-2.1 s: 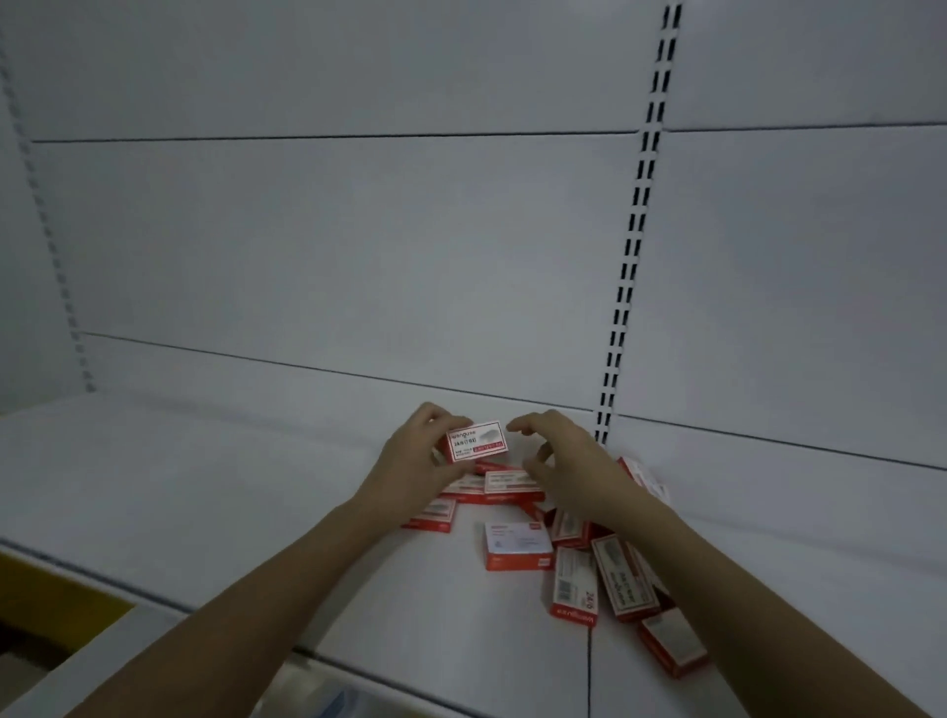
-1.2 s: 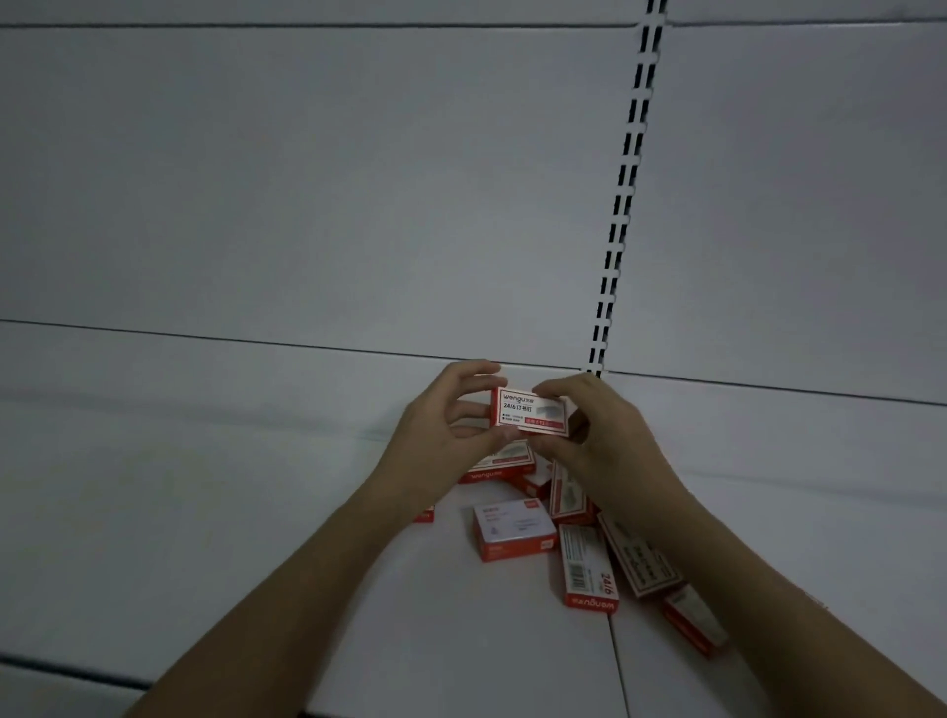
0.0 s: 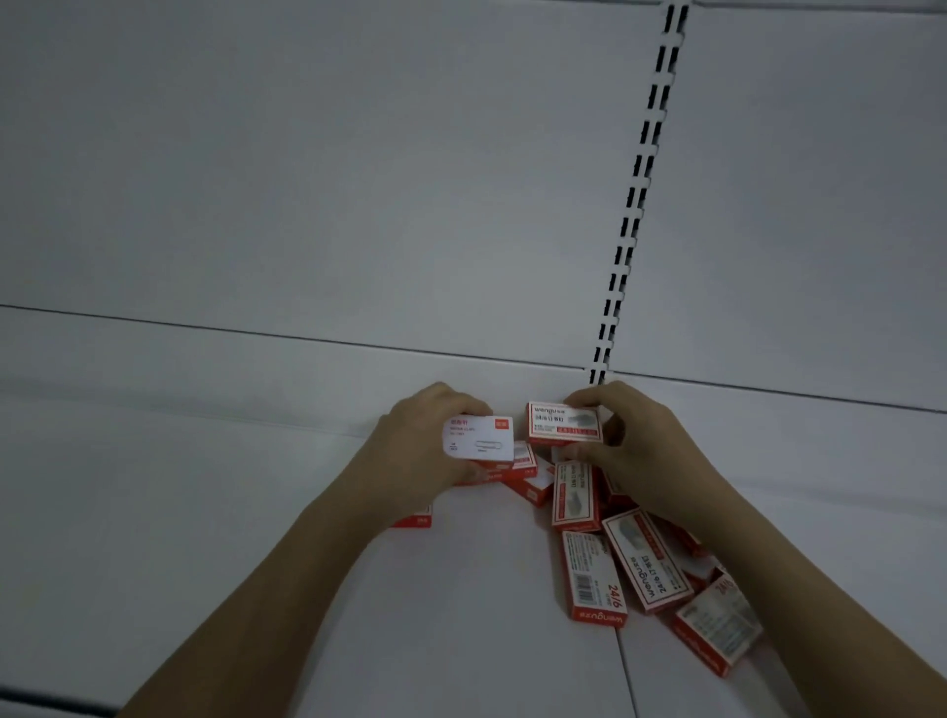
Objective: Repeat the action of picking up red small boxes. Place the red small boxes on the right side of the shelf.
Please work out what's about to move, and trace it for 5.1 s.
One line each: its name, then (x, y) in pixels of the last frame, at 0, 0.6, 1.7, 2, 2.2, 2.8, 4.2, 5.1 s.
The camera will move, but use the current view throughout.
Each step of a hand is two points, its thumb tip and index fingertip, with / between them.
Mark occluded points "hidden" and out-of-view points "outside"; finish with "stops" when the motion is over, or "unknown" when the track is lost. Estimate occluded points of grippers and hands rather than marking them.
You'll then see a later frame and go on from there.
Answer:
red-bordered staple box: (564, 423) (608, 412) hidden hidden hidden hidden outside outside
white-topped red staple box: (478, 438) (456, 409) outside hidden hidden hidden outside outside
left hand: (489, 467)/(492, 406) (470, 436)/(464, 377) outside unknown
right hand: (566, 444)/(566, 403) (620, 432)/(620, 385) unknown

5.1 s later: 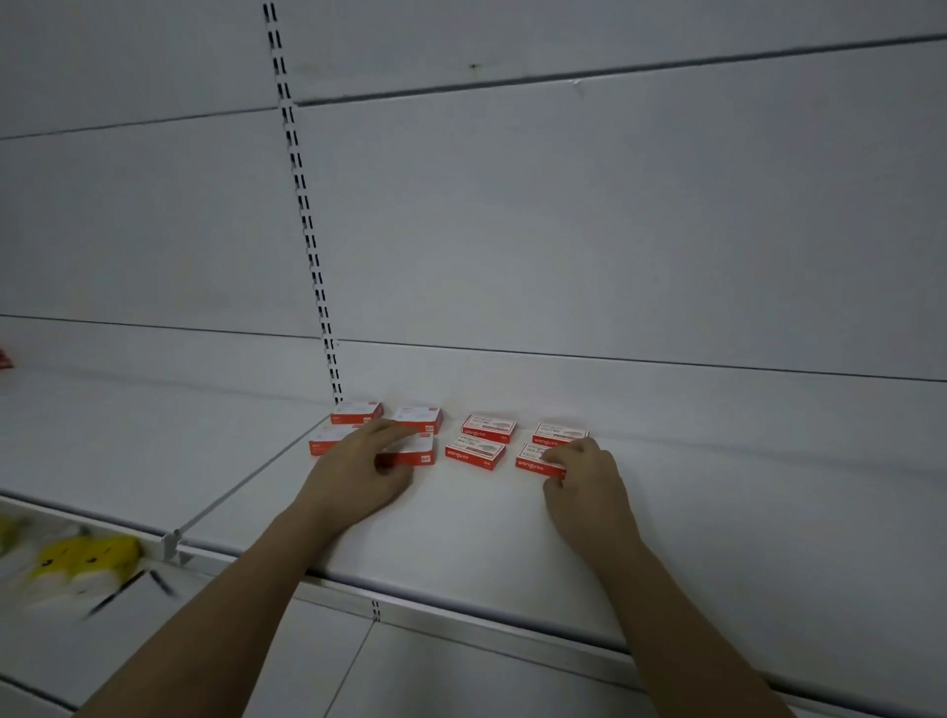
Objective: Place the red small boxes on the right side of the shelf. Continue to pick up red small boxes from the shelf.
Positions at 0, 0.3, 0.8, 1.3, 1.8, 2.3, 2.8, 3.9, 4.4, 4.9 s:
red-bordered staple box: (542, 460) (520, 457) (545, 460) stops
left hand: (408, 463)/(418, 430) (405, 483)/(406, 463) outside/(11, 460) outside outside outside outside outside outside outside
right hand: (556, 470)/(550, 441) (498, 450)/(502, 434) (42, 447)/(88, 439) outside outside outside outside outside outside outside

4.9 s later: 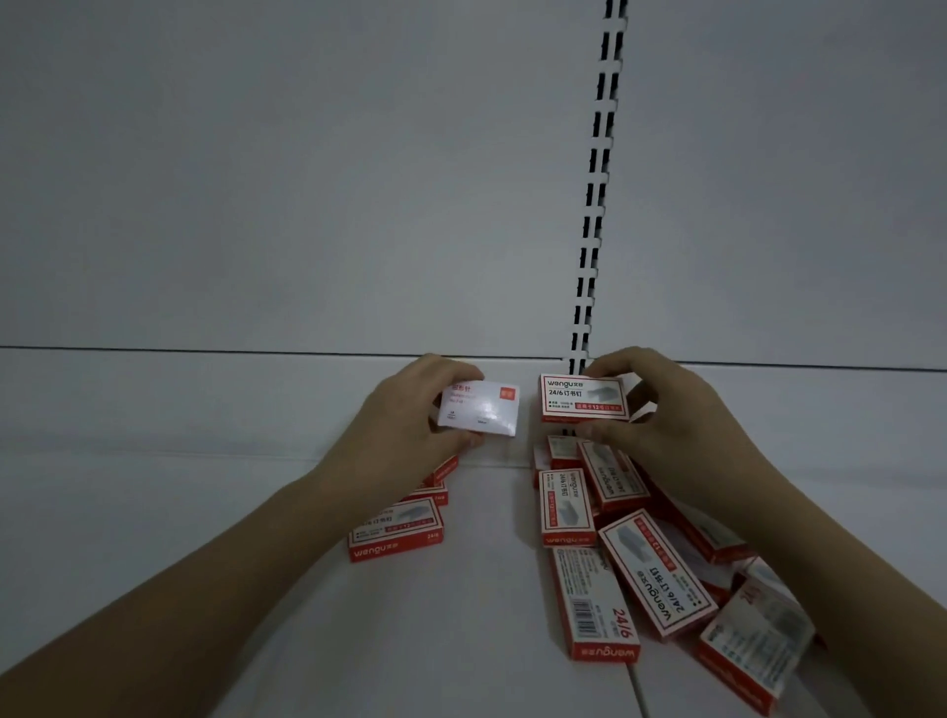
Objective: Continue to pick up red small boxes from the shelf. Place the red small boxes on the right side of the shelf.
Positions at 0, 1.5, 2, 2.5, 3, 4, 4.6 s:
red-bordered staple box: (583, 398) (914, 433) hidden hidden hidden outside outside
white-topped red staple box: (479, 407) (703, 393) hidden hidden hidden outside outside
left hand: (481, 430)/(485, 375) (692, 436)/(668, 361) unknown
right hand: (577, 421)/(586, 374) (936, 485)/(928, 404) unknown

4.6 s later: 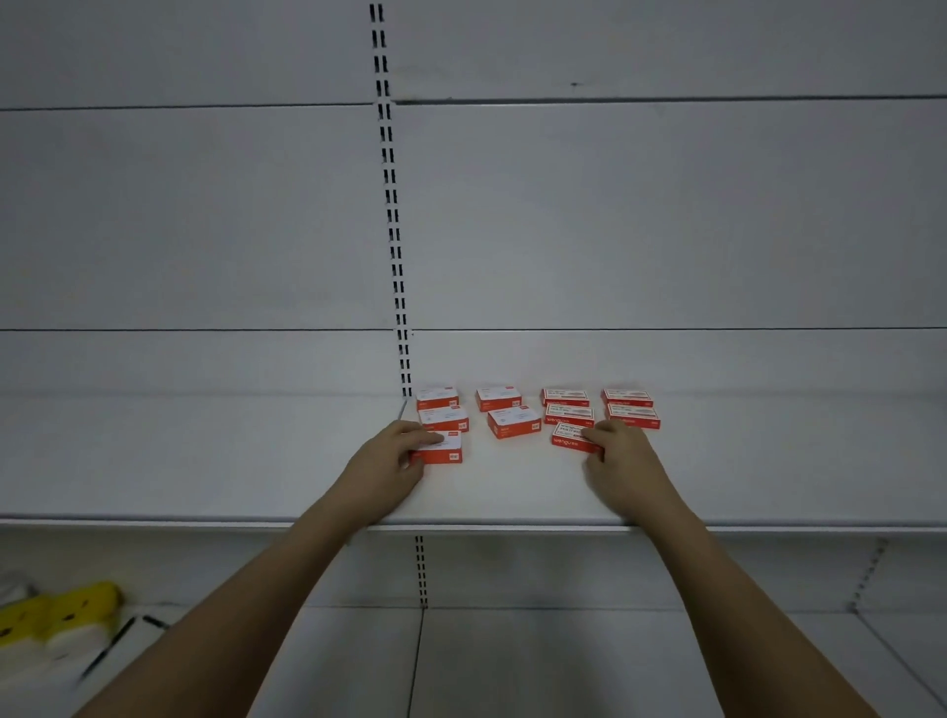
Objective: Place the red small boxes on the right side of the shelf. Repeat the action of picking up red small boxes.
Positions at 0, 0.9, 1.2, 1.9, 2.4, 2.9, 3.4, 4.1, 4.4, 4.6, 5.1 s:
red-bordered staple box: (577, 438) (543, 446) hidden hidden hidden hidden hidden hidden hidden hidden hidden
left hand: (422, 456)/(439, 437) (226, 463)/(225, 460) outside outside outside outside outside outside outside outside outside
right hand: (592, 450)/(584, 430) (304, 414)/(320, 418) outside outside outside outside outside outside outside outside outside

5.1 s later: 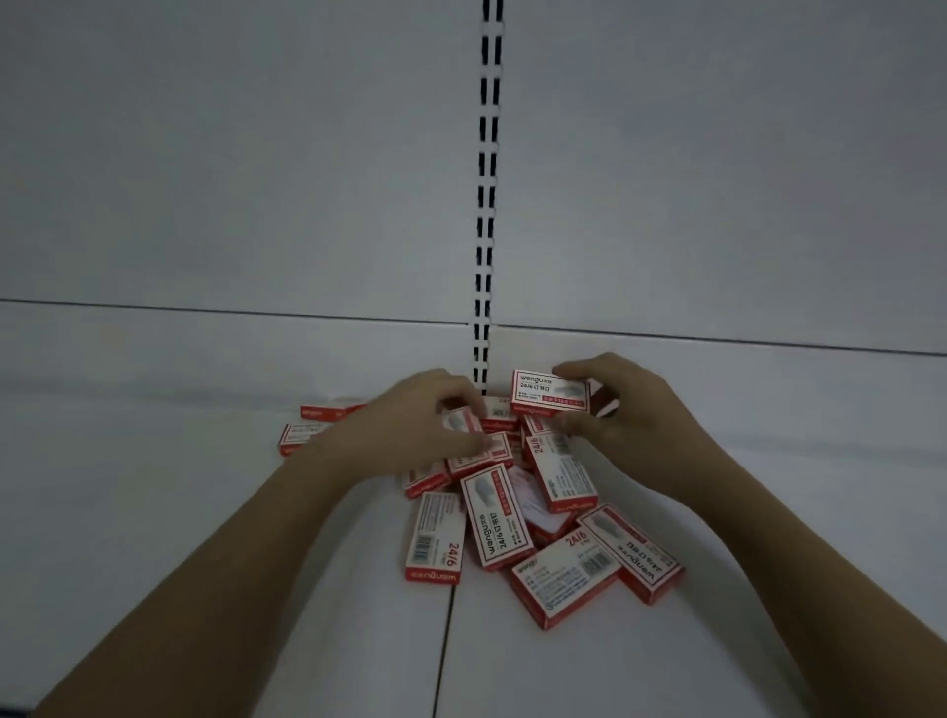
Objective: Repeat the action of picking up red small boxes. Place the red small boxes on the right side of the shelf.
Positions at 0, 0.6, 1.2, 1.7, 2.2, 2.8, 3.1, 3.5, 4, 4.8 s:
red-bordered staple box: (550, 394) (544, 406) (547, 407) (548, 405) (551, 401) (563, 384) (556, 440) outside hidden hidden
white-topped red staple box: hidden (434, 422) (416, 418) (396, 389) (432, 376) (458, 426) (380, 488) outside hidden hidden
red-bordered staple box: (426, 477) (356, 499) stops
red-bordered staple box: (463, 428) (406, 472) stops
left hand: (491, 434)/(488, 416) (459, 425)/(474, 387) (436, 424)/(434, 391) (415, 411)/(405, 361) (419, 401)/(424, 351) (437, 430)/(434, 379) (424, 445)/(424, 390) (734, 594)/(724, 506) unknown
right hand: (557, 411)/(554, 368) (551, 419)/(548, 378) (555, 419)/(552, 380) (554, 419)/(551, 377) (552, 419)/(548, 376) (564, 398)/(563, 351) (572, 444)/(573, 385) outside unknown

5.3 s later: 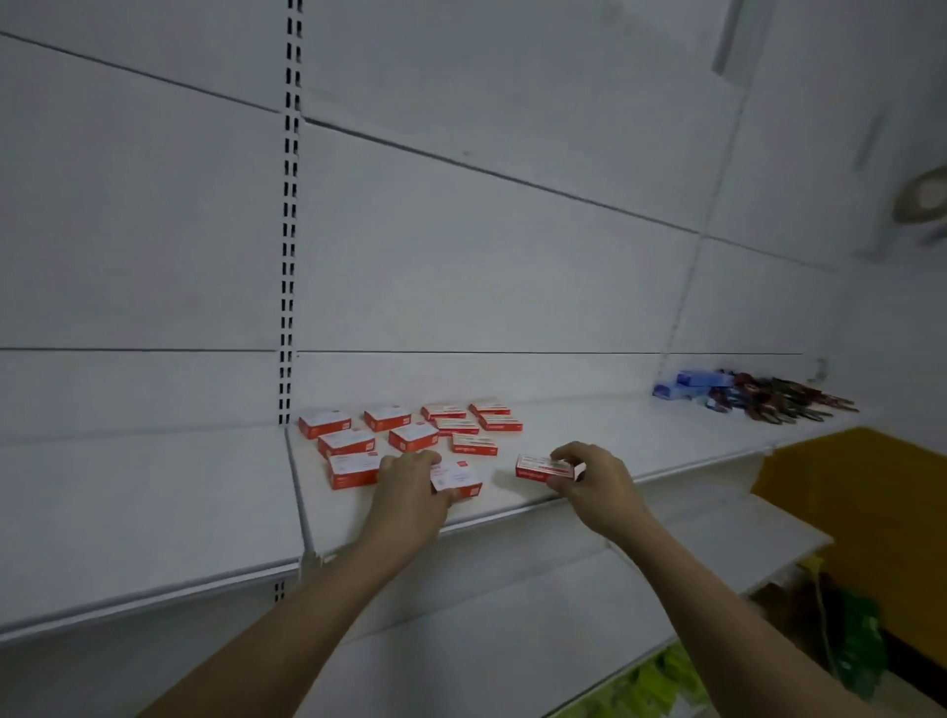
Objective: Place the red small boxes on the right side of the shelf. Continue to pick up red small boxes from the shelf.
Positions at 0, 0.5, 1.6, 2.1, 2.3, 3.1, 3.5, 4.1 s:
red-bordered staple box: (545, 469) (551, 432) (542, 463) hidden hidden hidden hidden hidden
white-topped red staple box: (456, 480) (497, 447) (444, 480) hidden hidden hidden hidden hidden
left hand: (462, 485)/(435, 450) (456, 461)/(451, 447) (37, 540)/(10, 516) unknown
right hand: (553, 479)/(554, 455) (532, 441)/(528, 432) (183, 480)/(212, 502) unknown

